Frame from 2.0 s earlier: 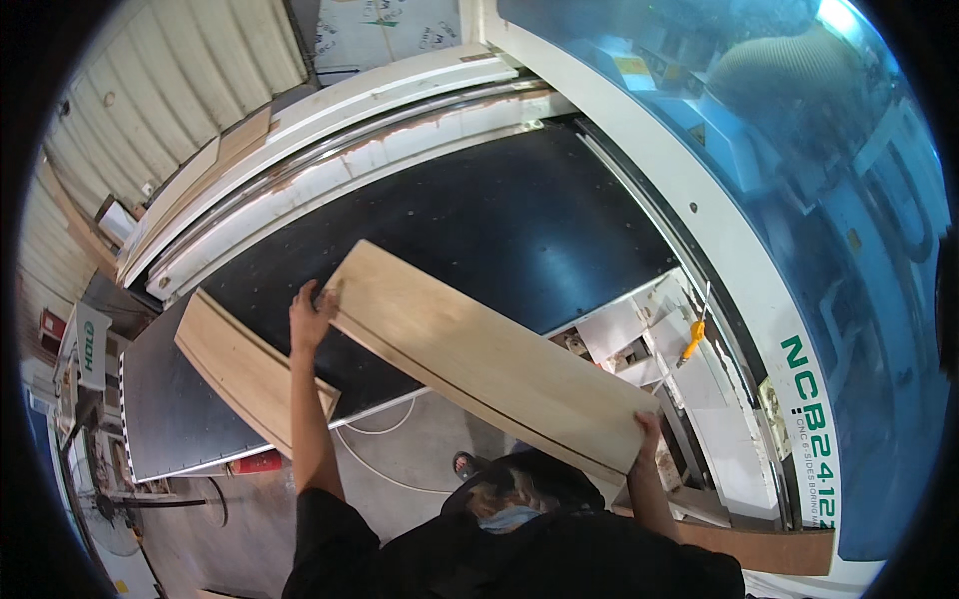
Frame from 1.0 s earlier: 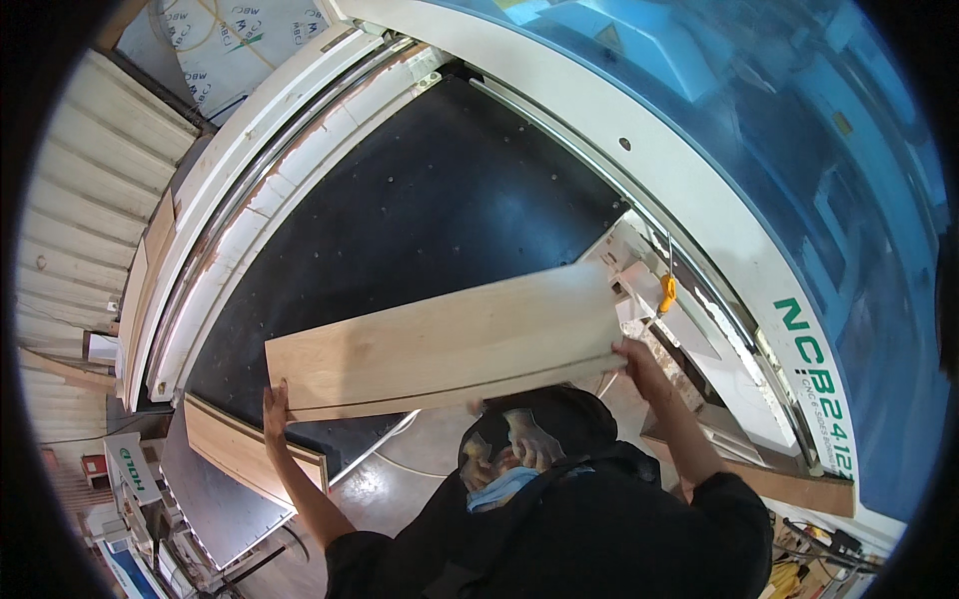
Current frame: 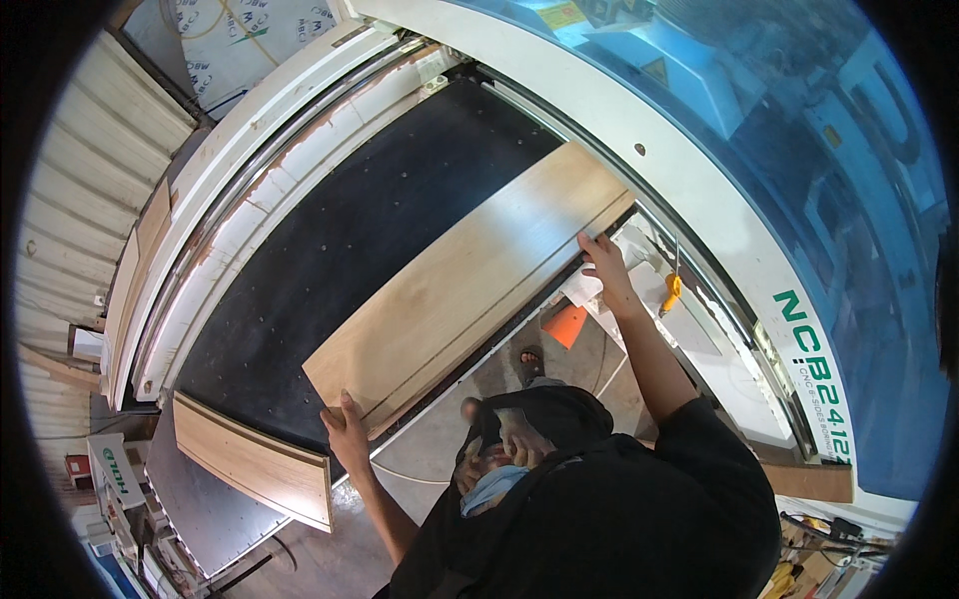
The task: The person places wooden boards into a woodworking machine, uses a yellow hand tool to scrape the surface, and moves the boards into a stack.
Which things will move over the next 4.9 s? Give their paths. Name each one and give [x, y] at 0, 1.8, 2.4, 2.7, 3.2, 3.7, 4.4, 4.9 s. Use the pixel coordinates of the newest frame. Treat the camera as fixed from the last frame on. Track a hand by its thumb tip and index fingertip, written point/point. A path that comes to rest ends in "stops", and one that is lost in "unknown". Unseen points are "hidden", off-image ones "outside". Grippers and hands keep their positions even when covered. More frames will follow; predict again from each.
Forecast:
yellow-handled scraper tool: [673, 285] [661, 321] [558, 366] [554, 370] [621, 348] [623, 220] [492, 332] [599, 350]
left hand: [344, 397]/[334, 407] [380, 308]/[368, 309] [386, 307]/[370, 304] [378, 314]/[364, 310] stops
right hand: [582, 237]/[582, 241] [640, 325]/[641, 329] [547, 384]/[559, 379] [544, 387]/[547, 379] [607, 356]/[609, 361] [608, 232]/[629, 230] [484, 350]/[501, 333] [584, 368]/[595, 370]

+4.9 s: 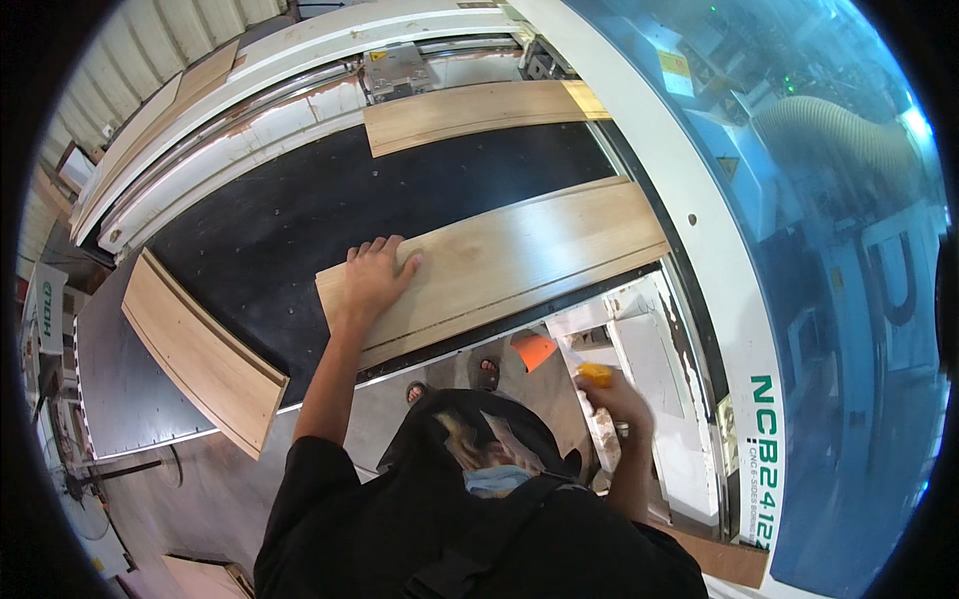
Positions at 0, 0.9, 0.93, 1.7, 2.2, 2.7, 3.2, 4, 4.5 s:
drilled light wooden board: [487, 109] [487, 109] [487, 109] [488, 111] [462, 142] [415, 177] [413, 176] [357, 218] [247, 261]
yellow-handled scraper tool: [592, 371] [559, 293] [547, 295] [625, 265] [674, 257] [679, 317] hidden hidden hidden
left hand: [417, 258]/[399, 243] [417, 263]/[403, 248] [414, 260]/[402, 248] [468, 134]/[456, 113] [424, 186]/[420, 158] [333, 237]/[324, 202] [308, 243]/[288, 221] [227, 295]/[224, 305] [226, 320]/[202, 315]
right hand: [575, 382]/[581, 388] [545, 313]/[551, 317] [538, 315]/[545, 319] [602, 292]/[600, 303] [660, 274]/[664, 286] [669, 330]/[678, 329] [557, 173]/[578, 160] [522, 159]/[532, 162] [372, 230]/[375, 230]

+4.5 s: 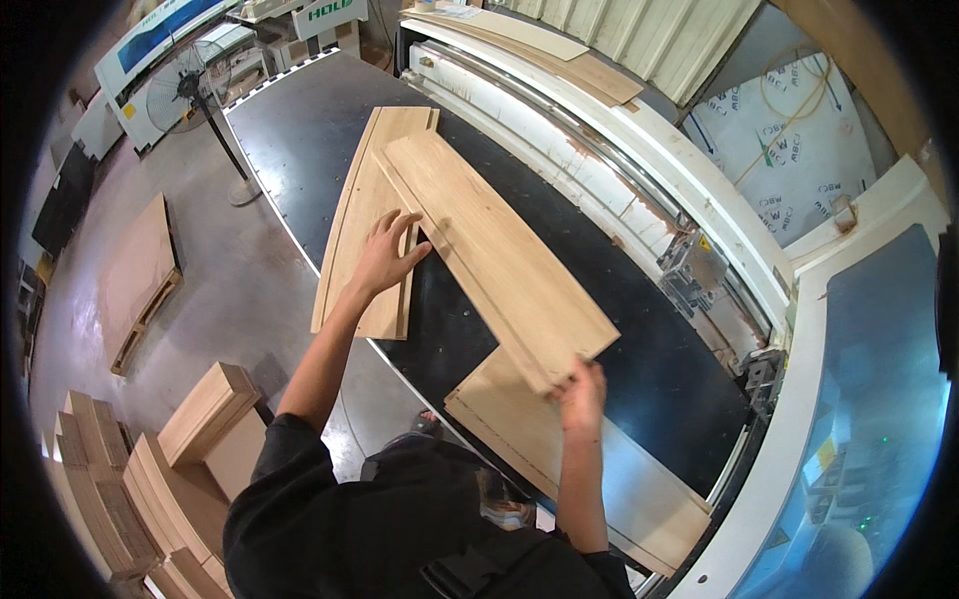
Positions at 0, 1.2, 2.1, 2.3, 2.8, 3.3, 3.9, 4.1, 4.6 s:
grooved light wooden board: [587, 464] [587, 464] [595, 448] [639, 402] [675, 363] [686, 357] [694, 369] [697, 369] [703, 366]
drilled light wooden board: [494, 255] [381, 210] stops
left hand: [425, 247]/[416, 217] [357, 251]/[337, 232] [565, 311]/[578, 284] [574, 321]/[590, 299] [591, 326]/[618, 299] [613, 319]/[630, 295] [640, 339]/[653, 314] [641, 340]/[654, 314] [637, 332]/[645, 288]
right hand: [574, 354]/[572, 352] [544, 409]/[536, 400] [600, 484]/[624, 465] [642, 437]/[663, 423] [673, 397]/[695, 388] [690, 394]/[714, 397] [695, 402]/[722, 416] [693, 399]/[723, 414] unknown

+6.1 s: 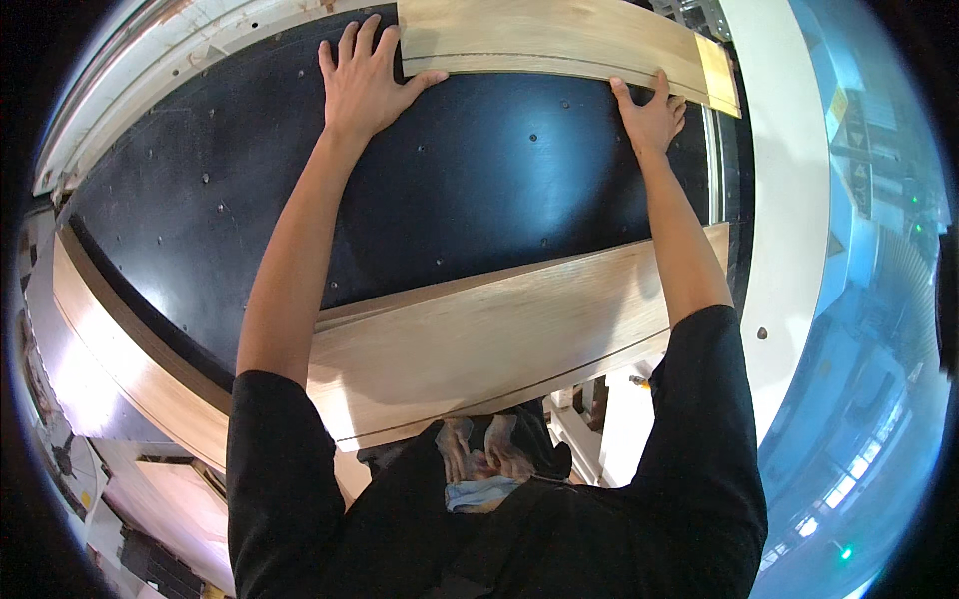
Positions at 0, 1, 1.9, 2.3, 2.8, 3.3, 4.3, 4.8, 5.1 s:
grooved light wooden board: [569, 40] [571, 26] [781, 186] stops
yellow-handled scraper tool: hidden hidden hidden [684, 413] [663, 376] [668, 361] [556, 434] [602, 413] [581, 397]
left hand: [439, 77]/[397, 26] [441, 78]/[395, 28] [433, 121]/[405, 63] [419, 126]/[391, 70] [530, 259]/[514, 210] [541, 264]/[512, 223] [541, 255]/[514, 227] stops
right hand: [609, 81]/[664, 71] [608, 82]/[664, 72] [626, 111]/[629, 92] [672, 377]/[692, 380] [644, 360]/[655, 362] [648, 336]/[648, 323] [530, 424]/[533, 399] [585, 395]/[593, 404] [571, 401]/[577, 406]

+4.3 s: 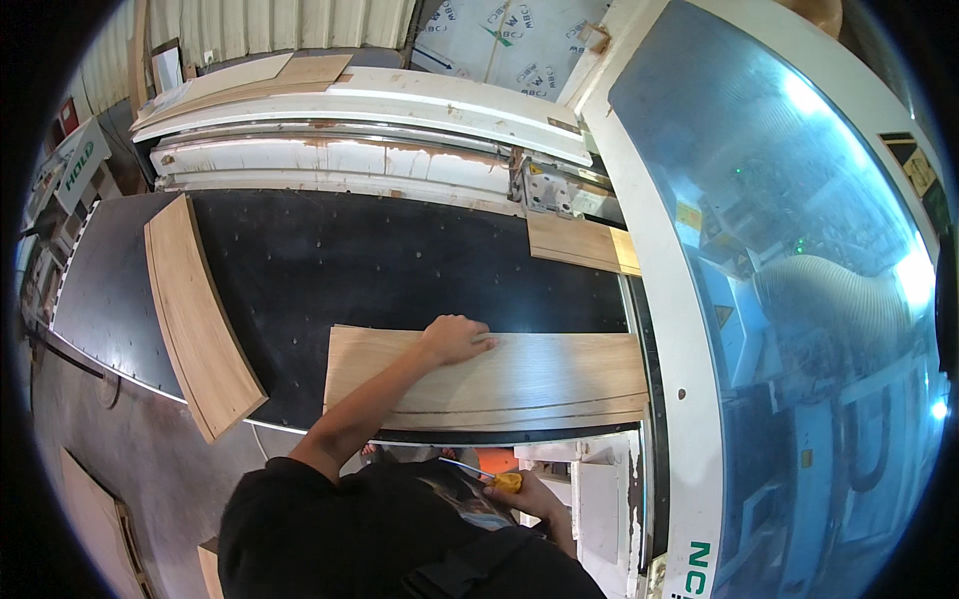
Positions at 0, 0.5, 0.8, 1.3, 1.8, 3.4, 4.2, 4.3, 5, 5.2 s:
yellow-handled scraper tool: [505, 481] [560, 516] [539, 504] [508, 484] [480, 465] [504, 475] [498, 474] [499, 472] [485, 469] [494, 477]
right hand: [485, 493]/[490, 484] [545, 516]/[554, 530] [533, 530]/[539, 540] [504, 500]/[513, 507] [472, 474]/[480, 478] [489, 478]/[502, 481] [485, 476]/[499, 479] [489, 478]/[505, 480] [472, 477]/[487, 480] [481, 480]/[494, 482]

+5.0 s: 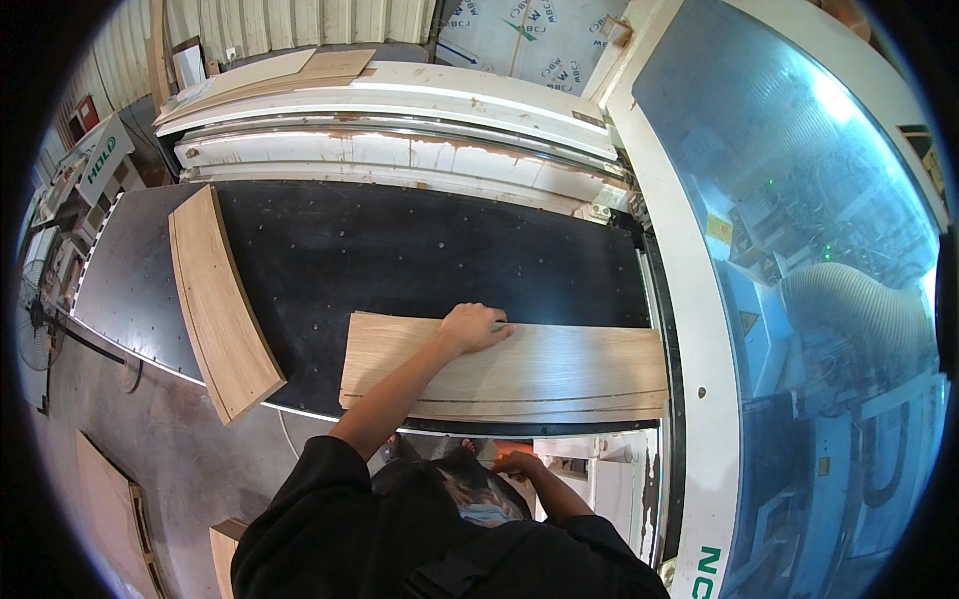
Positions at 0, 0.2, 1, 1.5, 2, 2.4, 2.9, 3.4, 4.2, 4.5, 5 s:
yellow-handled scraper tool: [502, 463] [511, 471] [502, 463] [519, 477] [487, 456] [517, 471] [492, 457] [510, 469] [490, 454] [506, 467] [500, 462]
right hand: [489, 470]/[504, 474] [498, 474]/[510, 476] [487, 467]/[504, 473] [507, 479]/[521, 481] [477, 465]/[485, 464] [507, 474]/[519, 472] [484, 465]/[497, 464] [496, 472]/[510, 475] [481, 464]/[495, 469] [493, 472]/[509, 477] [490, 468]/[505, 474]

